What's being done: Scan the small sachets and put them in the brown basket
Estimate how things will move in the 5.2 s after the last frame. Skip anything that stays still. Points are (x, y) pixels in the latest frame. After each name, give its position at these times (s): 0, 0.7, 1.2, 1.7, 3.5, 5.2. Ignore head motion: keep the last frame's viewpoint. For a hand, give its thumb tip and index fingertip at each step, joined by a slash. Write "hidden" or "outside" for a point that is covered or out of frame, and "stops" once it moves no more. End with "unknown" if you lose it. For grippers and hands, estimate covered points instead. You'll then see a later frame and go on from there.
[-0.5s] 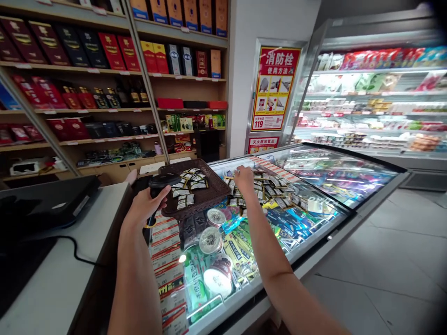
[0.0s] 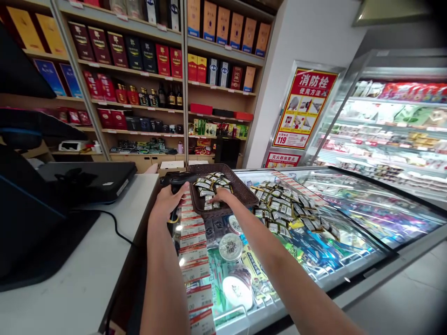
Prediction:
black handheld barcode scanner: (179, 181) (233, 175) (257, 182) (243, 177) (192, 177) (226, 175)
small gold-edged sachets: (212, 203) (290, 184) (307, 183) (317, 182) hidden hidden
left hand: (192, 185)/(184, 193) (242, 181)/(230, 191) (266, 192)/(251, 200) (251, 186)/(238, 194) (202, 182)/(193, 191) (235, 182)/(223, 191)
right hand: (208, 204)/(213, 195) (279, 181)/(282, 184) (284, 180)/(287, 183) (307, 188)/(306, 181) unknown

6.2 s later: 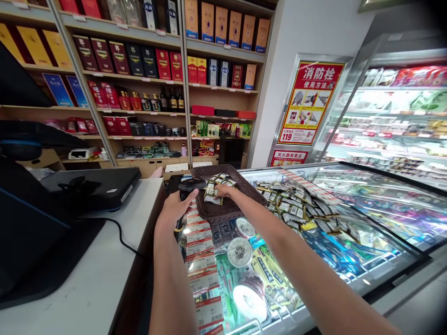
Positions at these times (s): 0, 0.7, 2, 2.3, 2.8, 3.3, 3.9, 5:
black handheld barcode scanner: (191, 186) (251, 181) (251, 181) (233, 182) (191, 186) (196, 185) (262, 188) (213, 181)
small gold-edged sachets: (213, 196) (303, 188) (329, 186) hidden hidden hidden hidden hidden
small gold-edged sachets: hidden hidden hidden hidden (230, 189) (229, 189) (280, 195) (327, 216)
left hand: (200, 191)/(191, 200) (258, 191)/(246, 201) (261, 193)/(246, 201) (243, 190)/(229, 196) (201, 190)/(191, 200) (207, 190)/(197, 200) (270, 196)/(256, 204) (220, 188)/(208, 195)
right hand: (214, 200)/(216, 193) (290, 175)/(287, 178) (321, 190)/(321, 190) (302, 190)/(301, 189) (234, 187)/(236, 184) (225, 188)/(231, 186) (287, 192)/(292, 195) (314, 204)/(318, 203)

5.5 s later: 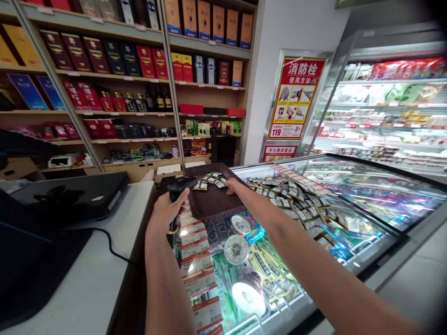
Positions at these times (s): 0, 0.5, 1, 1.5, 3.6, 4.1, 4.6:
black handheld barcode scanner: (181, 185) (192, 185) (250, 193) (256, 195) (178, 188) (183, 188) (234, 180)
small gold-edged sachets: (220, 182) (229, 178) (285, 195) (294, 193) hidden hidden hidden
small gold-edged sachets: hidden hidden hidden (233, 181) hidden hidden (304, 183)
left hand: (192, 190)/(184, 201) (202, 189)/(194, 200) (258, 205)/(243, 213) (264, 206)/(249, 213) (186, 194)/(179, 205) (194, 195)/(184, 204) (244, 191)/(231, 201)

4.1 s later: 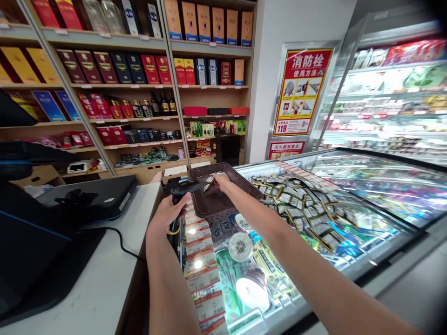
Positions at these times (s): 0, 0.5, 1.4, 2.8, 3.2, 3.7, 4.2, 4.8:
black handheld barcode scanner: (184, 188) (231, 179) (235, 180) (181, 189) (203, 182) (236, 181) (237, 182) (211, 181)
small gold-edged sachets: hidden (296, 180) (309, 171) hidden hidden hidden hidden hidden
small gold-edged sachets: hidden hidden hidden (215, 183) (242, 187) (255, 184) (258, 183) (276, 207)
left hand: (194, 194)/(186, 204) (240, 190)/(229, 199) (244, 190)/(233, 199) (190, 192)/(184, 206) (213, 189)/(204, 200) (246, 192)/(233, 199) (247, 191)/(232, 200) (224, 189)/(209, 198)

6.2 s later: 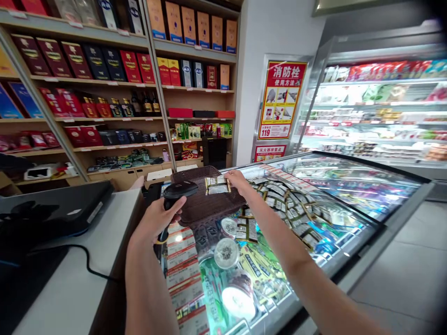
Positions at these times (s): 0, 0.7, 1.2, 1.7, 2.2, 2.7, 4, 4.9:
black handheld barcode scanner: (180, 191) (242, 189) (242, 190) (242, 189) (235, 186) (196, 185) (250, 261) (276, 280)
small gold-edged sachets: (218, 185) (247, 190) (250, 190) (252, 190) (260, 201) (259, 211) (281, 223) (281, 223)
left hand: (189, 200)/(179, 209) (240, 202)/(226, 207) (238, 202)/(226, 209) (239, 201)/(225, 209) (232, 198)/(219, 205) (199, 195)/(187, 206) (244, 261)/(226, 225) (287, 186)/(276, 217)
right hand: (223, 177)/(225, 179) (254, 174)/(254, 175) (255, 174)/(255, 175) (257, 175)/(258, 176) (261, 188)/(259, 188) (259, 198)/(255, 198) (298, 232)/(295, 207) (335, 180)/(319, 209)

